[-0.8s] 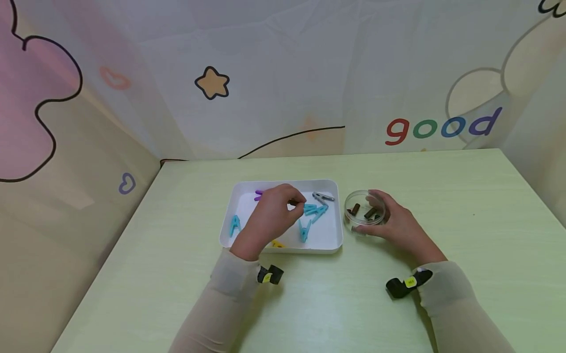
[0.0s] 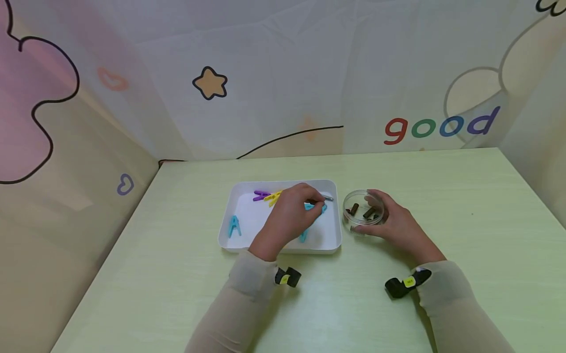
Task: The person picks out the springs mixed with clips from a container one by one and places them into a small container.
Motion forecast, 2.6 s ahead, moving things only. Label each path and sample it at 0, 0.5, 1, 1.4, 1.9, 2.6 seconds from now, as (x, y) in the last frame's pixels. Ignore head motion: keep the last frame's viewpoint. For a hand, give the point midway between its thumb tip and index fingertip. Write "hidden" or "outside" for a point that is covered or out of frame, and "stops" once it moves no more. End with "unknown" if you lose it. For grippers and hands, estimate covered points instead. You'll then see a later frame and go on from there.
small brown spring: (324, 203) (336, 203) (349, 206) (363, 206) stops
left hand: (325, 203) (334, 203) (347, 205) (360, 206) (360, 207) (352, 208)

